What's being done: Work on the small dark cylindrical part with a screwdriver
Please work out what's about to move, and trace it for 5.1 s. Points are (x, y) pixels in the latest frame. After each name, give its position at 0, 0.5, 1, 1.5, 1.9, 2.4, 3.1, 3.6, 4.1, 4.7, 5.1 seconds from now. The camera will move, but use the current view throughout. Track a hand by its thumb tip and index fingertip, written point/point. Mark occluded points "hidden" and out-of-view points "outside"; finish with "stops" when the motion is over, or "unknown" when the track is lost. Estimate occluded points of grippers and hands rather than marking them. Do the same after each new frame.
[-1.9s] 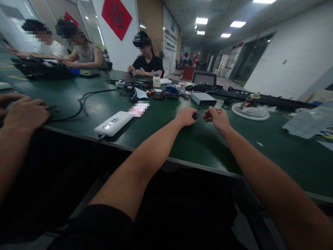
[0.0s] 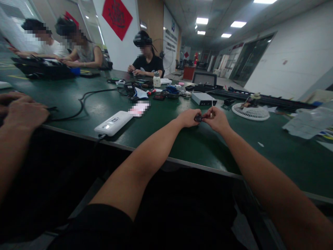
small dark cylindrical part: (198, 118) (198, 118) (199, 119) (197, 118) (197, 118) (197, 117) (196, 116) stops
small thin screwdriver: (212, 110) (214, 110) (214, 109) (212, 110) (211, 109) (208, 109) (208, 110) (205, 112) (210, 109) (209, 111) (209, 112)
left hand: (199, 123)/(201, 117) (199, 123)/(202, 117) (200, 124)/(202, 117) (197, 123)/(200, 117) (197, 123)/(200, 117) (197, 123)/(199, 117) (197, 121)/(198, 116) (196, 118)/(196, 113) stops
right hand: (202, 120)/(208, 115) (203, 118)/(210, 114) (202, 118)/(210, 114) (201, 121)/(208, 114) (200, 121)/(206, 116) (202, 120)/(205, 117) (201, 119)/(206, 118) (202, 120)/(202, 119) (214, 102)/(207, 109) (207, 108)/(206, 113) (206, 109)/(205, 114)

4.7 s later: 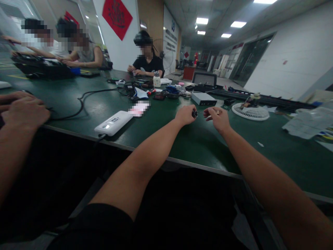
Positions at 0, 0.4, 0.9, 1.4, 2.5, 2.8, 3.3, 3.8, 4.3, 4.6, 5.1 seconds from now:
small thin screwdriver: (209, 111) (209, 112) (209, 112) (209, 113) (209, 114) (208, 114) (208, 120) (209, 123) (207, 119) (207, 118) (212, 109)
left hand: (194, 117)/(196, 113) (194, 118)/(196, 113) (194, 118)/(196, 114) (194, 119)/(196, 114) (194, 120)/(196, 115) (194, 120)/(196, 115) (194, 119)/(195, 114) (196, 116)/(194, 113) (196, 116)/(193, 112) (196, 117)/(195, 113) (198, 124)/(201, 118)
right hand: (207, 108)/(206, 113) (206, 109)/(205, 114) (205, 109)/(205, 114) (205, 109)/(205, 114) (205, 109)/(204, 114) (204, 108)/(204, 115) (208, 105)/(205, 113) (202, 117)/(206, 120) (200, 129)/(204, 120) (199, 129)/(204, 121) (202, 119)/(209, 114)

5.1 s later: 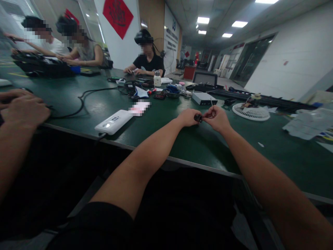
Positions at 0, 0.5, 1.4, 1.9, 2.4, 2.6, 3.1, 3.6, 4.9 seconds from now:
small dark cylindrical part: (198, 118) (198, 116) (199, 118) (199, 118) (198, 119) (199, 116) (193, 112) (194, 113) (194, 114)
small thin screwdriver: (212, 109) (213, 109) (212, 110) (212, 110) (212, 110) (213, 109) (209, 111) (207, 114) (207, 114)
left hand: (199, 123)/(201, 118) (200, 121)/(201, 116) (200, 123)/(203, 118) (199, 124)/(202, 118) (200, 125)/(204, 120) (199, 122)/(202, 117) (194, 115)/(194, 114) (197, 118)/(195, 116) (198, 119)/(194, 116)
right hand: (202, 119)/(209, 114) (201, 119)/(208, 114) (201, 119)/(208, 115) (202, 119)/(208, 115) (201, 120)/(208, 117) (203, 113)/(206, 113) (215, 103)/(206, 113) (208, 107)/(205, 115) (208, 105)/(206, 115)

